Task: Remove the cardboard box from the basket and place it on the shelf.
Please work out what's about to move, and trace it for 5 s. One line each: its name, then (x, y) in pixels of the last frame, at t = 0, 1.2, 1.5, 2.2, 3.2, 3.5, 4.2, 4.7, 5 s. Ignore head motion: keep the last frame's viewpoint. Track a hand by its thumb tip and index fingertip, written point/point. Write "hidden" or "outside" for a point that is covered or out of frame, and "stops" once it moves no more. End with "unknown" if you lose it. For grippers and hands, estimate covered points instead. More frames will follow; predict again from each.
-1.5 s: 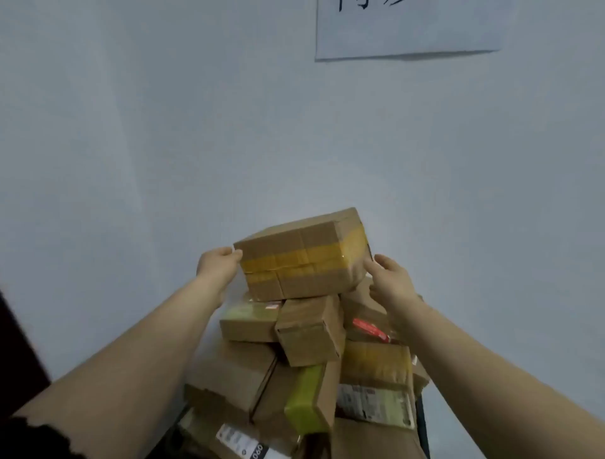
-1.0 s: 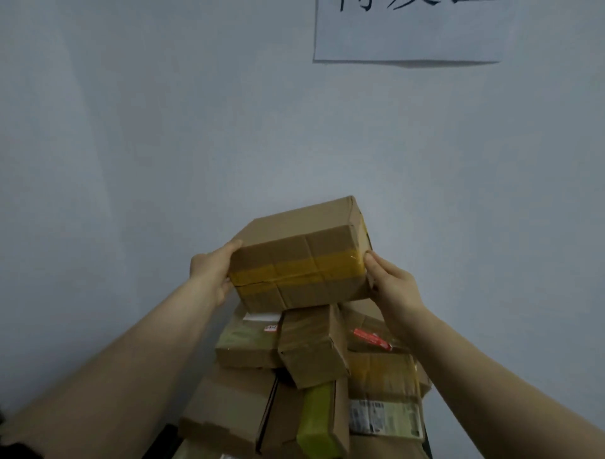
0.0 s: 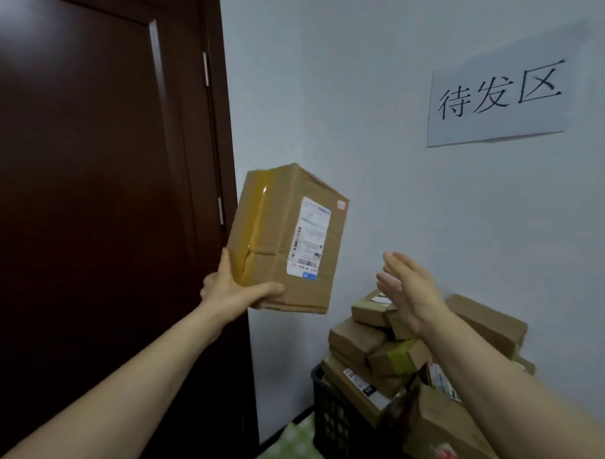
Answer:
large cardboard box with yellow tape: (287, 238) (281, 277) (258, 279) (229, 338) (216, 302) (138, 304) hidden hidden hidden
left hand: (289, 287)/(230, 245) (197, 287)/(215, 283) (229, 310)/(225, 293) (196, 337)/(231, 250) (146, 340)/(182, 324) (80, 334)/(101, 328) unknown
right hand: (382, 251)/(385, 254) (297, 292)/(300, 295) (300, 289)/(309, 296) (253, 335)/(251, 247) (263, 250)/(267, 252) (166, 348)/(180, 310) unknown

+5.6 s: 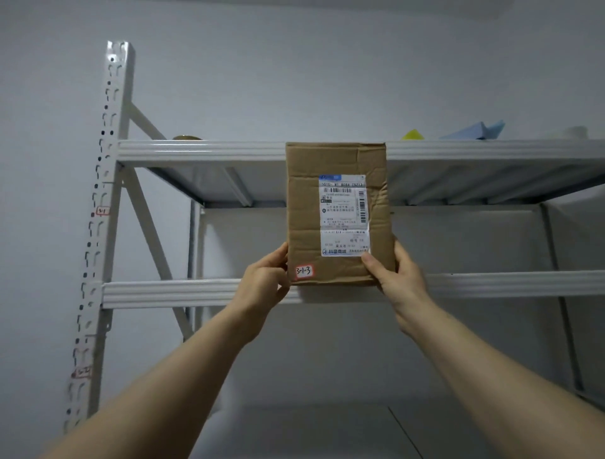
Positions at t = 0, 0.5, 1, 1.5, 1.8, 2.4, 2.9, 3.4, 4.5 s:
large cardboard box with yellow tape: (339, 214) (336, 215) (332, 226) (334, 228) (335, 229) (348, 228) (355, 227) (348, 231) hidden
left hand: (285, 289)/(309, 245) (309, 261)/(311, 241) (303, 264)/(304, 270) (303, 266)/(303, 271) (297, 265)/(300, 273) (307, 269)/(312, 275) (324, 276)/(323, 265) (398, 343)/(403, 307) unknown
right hand: (361, 253)/(375, 231) (362, 245)/(378, 224) (355, 259)/(369, 252) (357, 259)/(368, 259) (357, 259)/(368, 259) (368, 262)/(382, 260) (380, 261)/(391, 262) (465, 340)/(493, 312) unknown

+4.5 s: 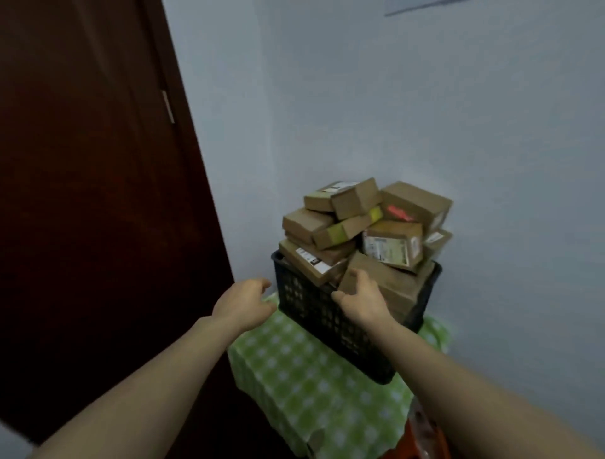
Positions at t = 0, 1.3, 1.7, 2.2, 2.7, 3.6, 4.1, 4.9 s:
flat cardboard box with greenish tape and 060 label: (327, 195) (329, 183) (305, 164) (270, 158) (176, 164) outside outside hidden
small plain cardboard box: (355, 198) (351, 192) (340, 196) (337, 195) (337, 195) hidden hidden hidden
left hand: (273, 300)/(271, 278) (324, 185)/(318, 186) (298, 173)/(297, 171) (261, 187)/(266, 180) (172, 211)/(169, 194) outside outside unknown
right hand: (333, 290)/(349, 270) (358, 184)/(377, 188) (346, 183)/(359, 178) (299, 177)/(308, 174) (212, 194)/(207, 182) (37, 233)/(57, 204) outside unknown

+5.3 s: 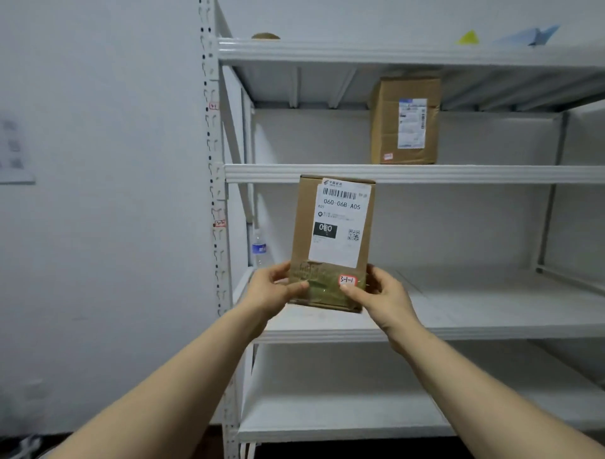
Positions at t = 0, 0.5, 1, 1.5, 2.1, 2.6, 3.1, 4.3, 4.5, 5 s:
flat cardboard box with greenish tape and 060 label: (331, 243) (292, 123) (270, 120) (260, 125) (255, 126) (263, 126) (270, 126) stops
left hand: (305, 288)/(305, 267) (264, 157)/(259, 142) (237, 150)/(247, 142) (245, 156)/(237, 147) (233, 154)/(237, 155) (237, 160)/(237, 149) (312, 213)/(317, 207) unknown
right hand: (341, 286)/(348, 268) (292, 155)/(298, 146) (270, 147)/(275, 144) (263, 157)/(275, 147) (261, 157)/(273, 148) (270, 157)/(285, 137) (357, 220)/(359, 201) unknown

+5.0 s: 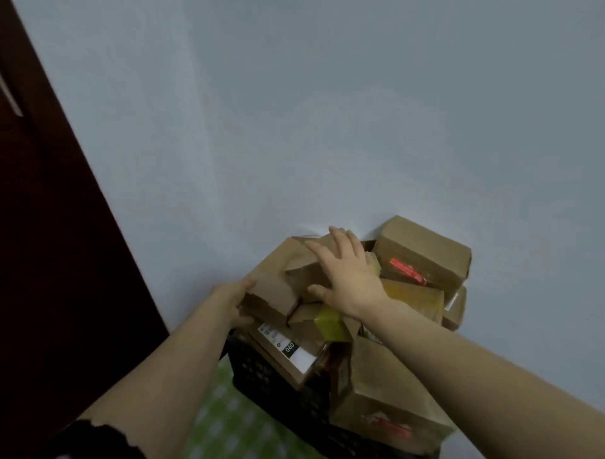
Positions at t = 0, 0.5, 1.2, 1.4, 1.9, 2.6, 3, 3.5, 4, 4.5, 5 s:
flat cardboard box with 010 label: (277, 279) (263, 253) (222, 239) (212, 241) outside hidden hidden hidden hidden hidden hidden
small plain cardboard box: (314, 269) (310, 260) (301, 263) (316, 264) (343, 298) hidden hidden hidden hidden hidden hidden
left hand: (262, 282)/(255, 294) (242, 266)/(237, 270) (202, 261)/(196, 263) (187, 273)/(189, 275) outside unknown
right hand: (311, 283)/(308, 237) (328, 277)/(310, 247) (306, 285)/(292, 243) (290, 266)/(286, 238) outside/(31, 410) unknown

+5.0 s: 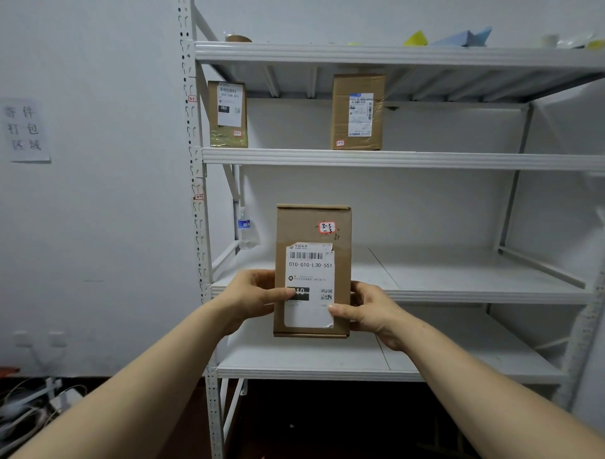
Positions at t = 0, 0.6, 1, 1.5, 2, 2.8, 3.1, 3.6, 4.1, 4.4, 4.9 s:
flat cardboard box with 010 label: (313, 271) (314, 270) (313, 263) (309, 326) (267, 330) (298, 336) (297, 334) (296, 333) (296, 333) (296, 333) hidden
left hand: (293, 294)/(295, 282) (294, 293)/(297, 279) (295, 285)/(295, 274) (290, 346)/(290, 329) (256, 353)/(258, 346) (290, 359)/(283, 351) (288, 358)/(284, 354) (286, 361)/(279, 358) (313, 353)/(309, 352) (352, 363)/(349, 359) outside
right hand: (327, 310)/(326, 289) (328, 308)/(327, 287) (335, 305)/(337, 284) (317, 362)/(325, 336) (279, 363)/(284, 346) (306, 362)/(309, 351) (303, 361)/(309, 350) (307, 364)/(314, 352) (319, 354)/(331, 347) (356, 371)/(369, 365) outside

